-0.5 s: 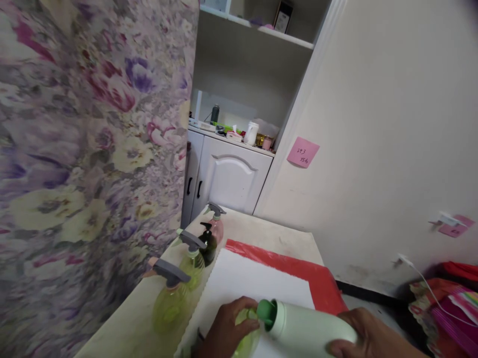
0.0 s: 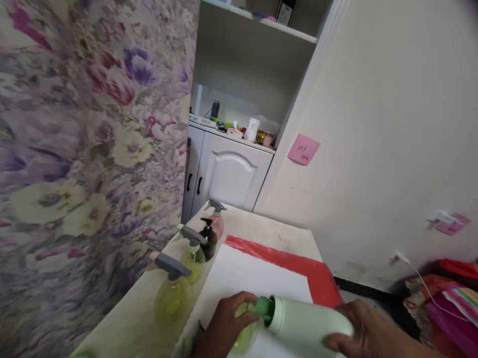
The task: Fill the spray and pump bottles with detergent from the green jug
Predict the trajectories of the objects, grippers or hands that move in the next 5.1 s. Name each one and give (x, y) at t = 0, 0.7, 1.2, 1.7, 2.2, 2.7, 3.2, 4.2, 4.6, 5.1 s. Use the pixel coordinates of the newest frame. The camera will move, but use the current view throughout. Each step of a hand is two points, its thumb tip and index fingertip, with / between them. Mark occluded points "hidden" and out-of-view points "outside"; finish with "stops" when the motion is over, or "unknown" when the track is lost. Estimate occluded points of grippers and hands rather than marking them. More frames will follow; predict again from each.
right hand: (333, 339)/(340, 344) (333, 340)/(340, 345) (334, 340)/(340, 343) (337, 340)/(338, 337) (335, 338)/(340, 338) (335, 339)/(338, 337) (334, 338)/(340, 339) (334, 338)/(339, 336) (333, 336)/(343, 337) (333, 337)/(348, 337)

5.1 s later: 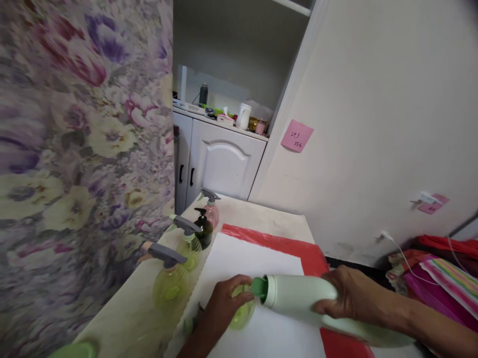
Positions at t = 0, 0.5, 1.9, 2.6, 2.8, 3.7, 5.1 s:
pale green detergent jug: (310, 300) (310, 300) (311, 301) (310, 301) (310, 301) (311, 308) (263, 251)
right hand: (321, 307)/(334, 306) (322, 308)/(333, 309) (322, 305)/(336, 306) (320, 307)/(336, 307) (320, 307)/(336, 307) (320, 314)/(332, 315) (294, 250)/(285, 266)

